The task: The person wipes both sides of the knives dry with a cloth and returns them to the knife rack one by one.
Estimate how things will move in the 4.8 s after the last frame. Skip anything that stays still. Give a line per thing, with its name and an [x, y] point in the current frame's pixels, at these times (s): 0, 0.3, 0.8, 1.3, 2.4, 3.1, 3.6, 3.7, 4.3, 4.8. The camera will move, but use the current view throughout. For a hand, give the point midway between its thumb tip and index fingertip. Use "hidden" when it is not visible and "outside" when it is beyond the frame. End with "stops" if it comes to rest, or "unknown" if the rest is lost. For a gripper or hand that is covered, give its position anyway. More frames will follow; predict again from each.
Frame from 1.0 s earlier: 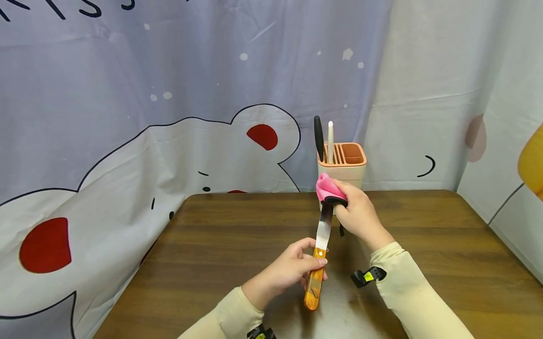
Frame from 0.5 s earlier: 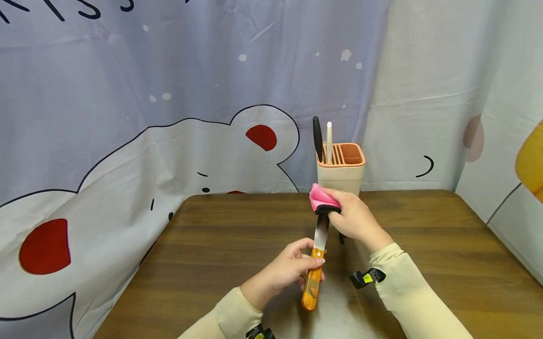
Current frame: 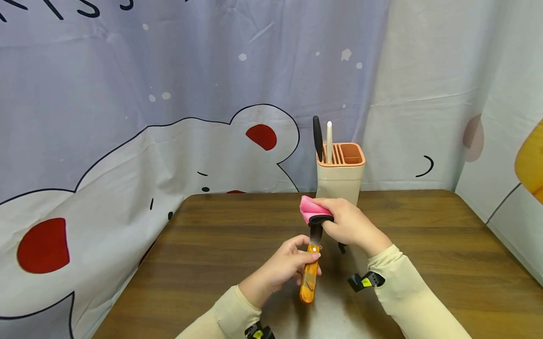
knife with orange handle: [315, 244] [311, 242] [307, 241] [304, 256] [307, 234] [314, 236] [320, 242] [322, 244] [319, 243] [312, 240]
pink cloth with black trim: [315, 212] [311, 217] [308, 226] [308, 229] [319, 219] [333, 201] [332, 191] [332, 191] [321, 206] [311, 222]
left hand: [317, 252] [314, 248] [311, 243] [311, 243] [312, 240] [317, 249] [323, 255] [323, 256] [323, 254] [316, 247]
right hand: [313, 212] [308, 217] [304, 225] [305, 229] [315, 216] [330, 200] [337, 190] [337, 188] [319, 204] [307, 219]

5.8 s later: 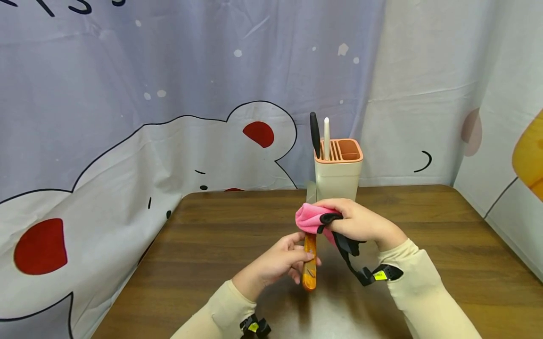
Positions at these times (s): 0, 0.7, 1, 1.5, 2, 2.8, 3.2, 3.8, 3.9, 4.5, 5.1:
knife with orange handle: [311, 237] [318, 240] [315, 237] [303, 230] [299, 235] [281, 206] [279, 207] [281, 210] stops
pink cloth with black trim: [318, 220] [325, 195] [319, 200] [306, 212] [305, 218] [292, 228] [294, 244] [307, 248] [310, 239] [291, 224] [292, 229]
left hand: [315, 247] [321, 251] [319, 247] [309, 235] [303, 230] [288, 214] [282, 210] [284, 212] [283, 212] [291, 222] [289, 222]
right hand: [316, 216] [328, 193] [322, 199] [307, 209] [303, 214] [294, 222] [291, 237] [302, 243] [305, 233] [292, 220] [293, 224]

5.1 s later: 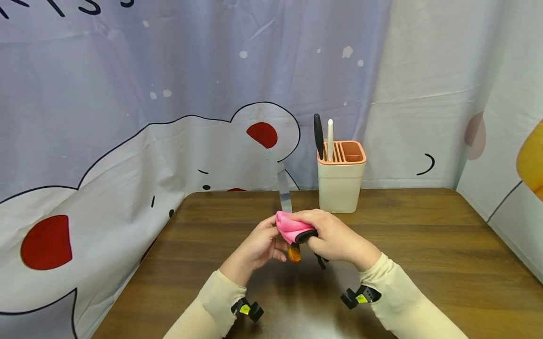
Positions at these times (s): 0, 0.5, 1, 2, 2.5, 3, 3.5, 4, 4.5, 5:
pink cloth with black trim: [294, 229] [294, 243] [294, 254] [292, 220] [292, 224] [292, 240] [293, 251] [297, 259] [303, 215] [292, 225]
left hand: [292, 222] [287, 216] [285, 216] [294, 223] [290, 223] [288, 214] [284, 215] [283, 214] [284, 212] [289, 219]
right hand: [295, 224] [294, 239] [295, 249] [294, 215] [292, 220] [291, 235] [294, 245] [296, 258] [300, 212] [293, 221]

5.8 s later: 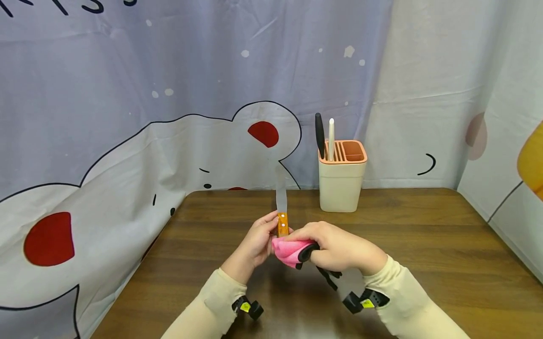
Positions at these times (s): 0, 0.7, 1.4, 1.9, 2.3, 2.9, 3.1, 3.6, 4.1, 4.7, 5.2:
knife with orange handle: [283, 212] [279, 211] [274, 210] [272, 214] [279, 216] [295, 226] [307, 234] [326, 250] [321, 248] [309, 240] [303, 246]
pink cloth with black trim: [294, 251] [301, 262] [308, 257] [309, 255] [312, 251] [324, 205] [330, 193] [333, 193] [323, 202] [307, 219] [302, 226]
left hand: [282, 213] [282, 216] [283, 218] [281, 221] [283, 221] [301, 236] [312, 246] [326, 266] [322, 262] [313, 246] [307, 242]
right hand: [293, 246] [295, 260] [300, 254] [300, 253] [303, 248] [323, 202] [330, 191] [333, 190] [321, 200] [303, 215] [297, 223]

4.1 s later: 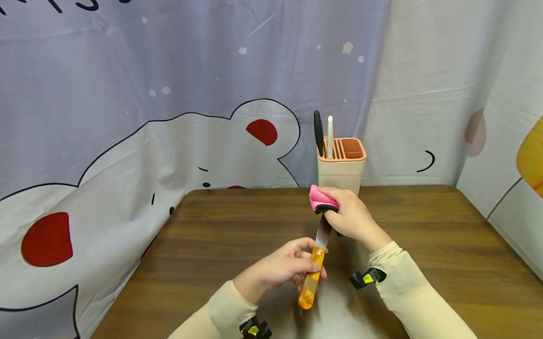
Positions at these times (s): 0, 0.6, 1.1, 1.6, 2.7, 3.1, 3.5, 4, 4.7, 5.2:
knife with orange handle: [320, 247] [309, 238] [302, 244] [301, 251] [317, 239] [317, 239] [317, 237] [309, 236] [301, 245] [305, 236]
pink cloth with black trim: [322, 201] [306, 217] [302, 225] [308, 226] [327, 198] [326, 200] [324, 204] [309, 220] [307, 227] [316, 220]
left hand: [321, 260] [312, 245] [306, 240] [307, 240] [319, 250] [319, 249] [318, 247] [312, 242] stops
right hand: [320, 198] [303, 214] [296, 222] [301, 222] [324, 194] [323, 198] [321, 203] [307, 217] [301, 225] [311, 220]

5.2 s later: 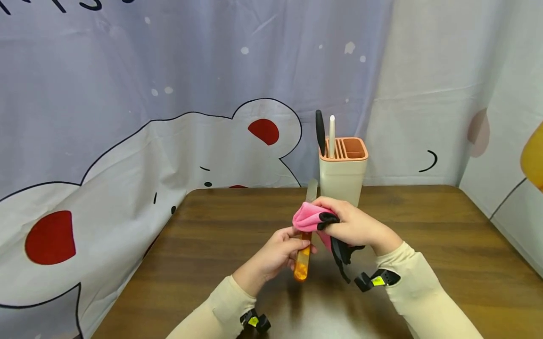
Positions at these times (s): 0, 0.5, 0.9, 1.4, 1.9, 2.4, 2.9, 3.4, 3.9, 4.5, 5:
knife with orange handle: [306, 235] [317, 233] [320, 239] [316, 238] [311, 232] [305, 231] [304, 236] [304, 233] [319, 237] [313, 233] [307, 233]
pink cloth with black trim: [317, 219] [334, 186] [324, 197] [320, 201] [314, 206] [307, 214] [311, 220] [323, 223] [334, 192] [321, 202] [313, 219]
left hand: [311, 238] [320, 245] [322, 250] [320, 246] [314, 242] [309, 237] [308, 238] [309, 236] [320, 245] [316, 241] [312, 238]
right hand: [312, 219] [336, 186] [322, 195] [316, 199] [309, 205] [302, 215] [303, 219] [315, 212] [333, 190] [318, 201] [309, 218]

